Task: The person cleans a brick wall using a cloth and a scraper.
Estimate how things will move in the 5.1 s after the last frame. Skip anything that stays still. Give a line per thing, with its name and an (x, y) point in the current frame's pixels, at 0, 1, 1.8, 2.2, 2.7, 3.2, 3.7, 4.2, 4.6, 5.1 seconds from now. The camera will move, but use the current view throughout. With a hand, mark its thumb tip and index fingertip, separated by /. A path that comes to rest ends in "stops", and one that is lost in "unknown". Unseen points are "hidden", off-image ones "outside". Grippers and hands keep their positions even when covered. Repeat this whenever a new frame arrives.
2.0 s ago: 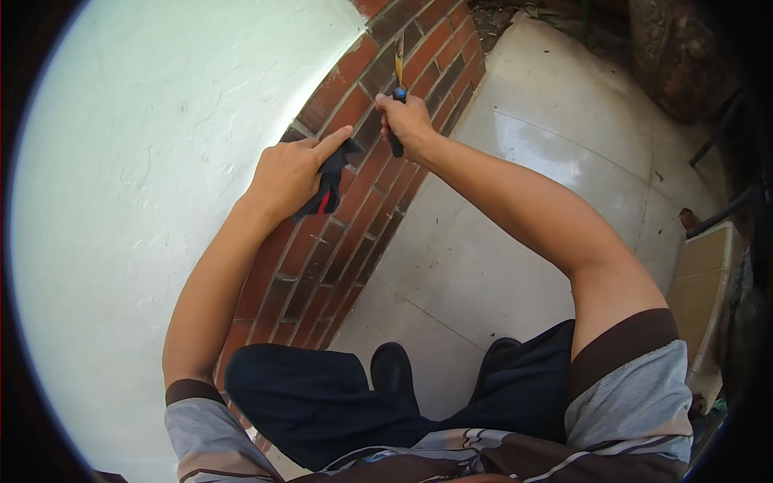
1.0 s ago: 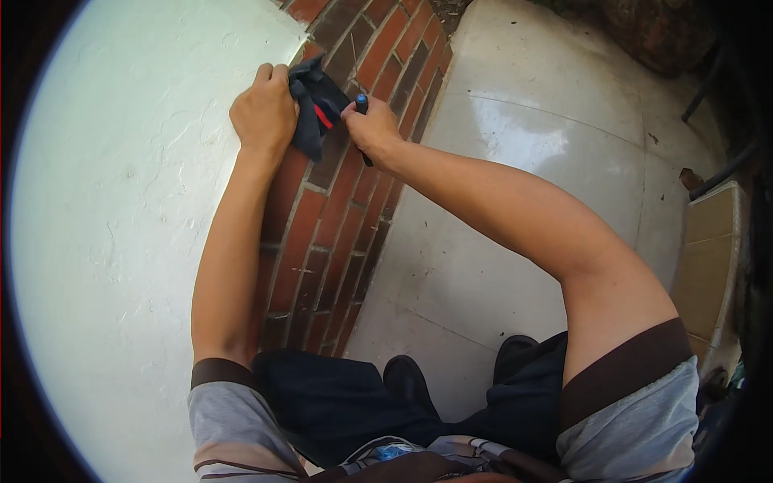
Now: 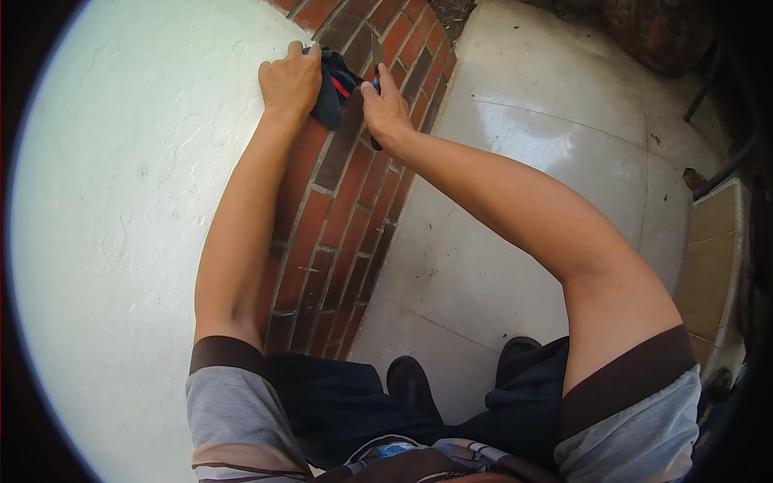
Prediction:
dark cloth with red stripe: (333, 88) (304, 218) (305, 228) (307, 246) (308, 253) (309, 251) (315, 250) (317, 249) (317, 246) (306, 215)
scraper with black and blue handle: (376, 87) (316, 139) (319, 101) (320, 109) (311, 131) (310, 121) (314, 104) (317, 105) (316, 142) (312, 118)
left hand: (307, 63)/(309, 58) (283, 208)/(284, 174) (282, 204)/(280, 205) (284, 211)/(284, 212) (286, 211)/(286, 213) (289, 212)/(288, 212) (295, 210)/(292, 209) (297, 210)/(293, 208) (293, 209)/(291, 206) (282, 189)/(280, 172)
right hand: (364, 86)/(383, 68) (306, 138)/(321, 110) (303, 100)/(315, 94) (305, 113)/(324, 89) (296, 137)/(316, 101) (294, 127)/(313, 98) (302, 110)/(312, 107) (303, 110)/(313, 109) (306, 141)/(314, 123) (292, 132)/(303, 131)

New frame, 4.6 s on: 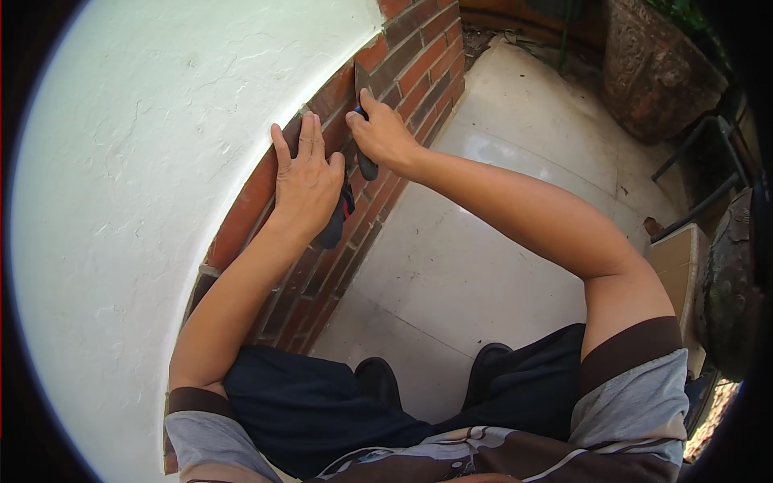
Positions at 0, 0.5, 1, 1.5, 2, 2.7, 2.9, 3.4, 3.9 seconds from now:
dark cloth with red stripe: (339, 214) (347, 176) (342, 161) (353, 75) (380, 61) (362, 75) (325, 116) (324, 115) (328, 99)
scraper with black and blue handle: (361, 115) (378, 89) (366, 110) (371, 79) (400, 45) (379, 61) (345, 104) (347, 97) (349, 95)
left hand: (326, 170)/(323, 167) (332, 142)/(334, 126) (320, 134)/(309, 104) (326, 165)/(330, 132) (335, 164)/(333, 134) (335, 161)/(334, 127) (329, 159)/(326, 124) (320, 166)/(322, 137) (322, 170)/(319, 155)
right hand: (356, 110)/(363, 98) (355, 94)/(362, 99) (335, 125)/(350, 118) (344, 81)/(365, 76) (376, 41)/(383, 45) (358, 57)/(365, 61) (322, 101)/(332, 102) (318, 104)/(334, 100) (323, 97)/(338, 94)

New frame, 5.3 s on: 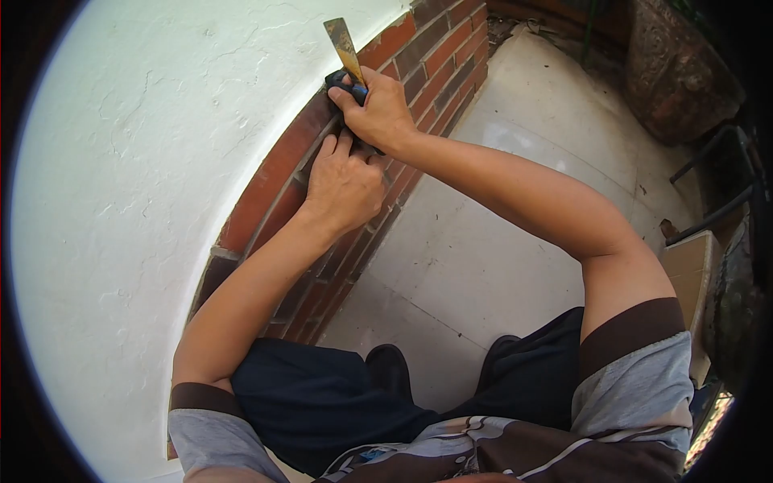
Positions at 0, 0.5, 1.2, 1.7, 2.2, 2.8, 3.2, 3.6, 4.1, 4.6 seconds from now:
dark cloth with red stripe: (341, 94) (336, 106) (373, 143) (396, 161) (403, 160) (413, 162) (420, 173) (414, 168) (421, 171) (418, 165)
scraper with black and blue handle: (359, 89) (364, 82) (406, 89) (418, 83) (417, 76) (417, 74) (416, 78) (415, 73) stops
left hand: (374, 178)/(372, 163) (361, 164)/(365, 145) (357, 132)/(375, 111) (399, 121)/(399, 75) (423, 127)/(402, 74) (454, 140)/(416, 96) (460, 136)/(421, 93) (458, 127)/(420, 84) (460, 126)/(421, 88) (460, 121)/(420, 88)
right hand: (332, 93)/(349, 89) (332, 90)/(344, 94) (403, 57)/(396, 60) (410, 58)/(410, 38) (409, 51)/(407, 32) (409, 46)/(407, 33) (411, 48)/(408, 33) (410, 45)/(409, 31) stops

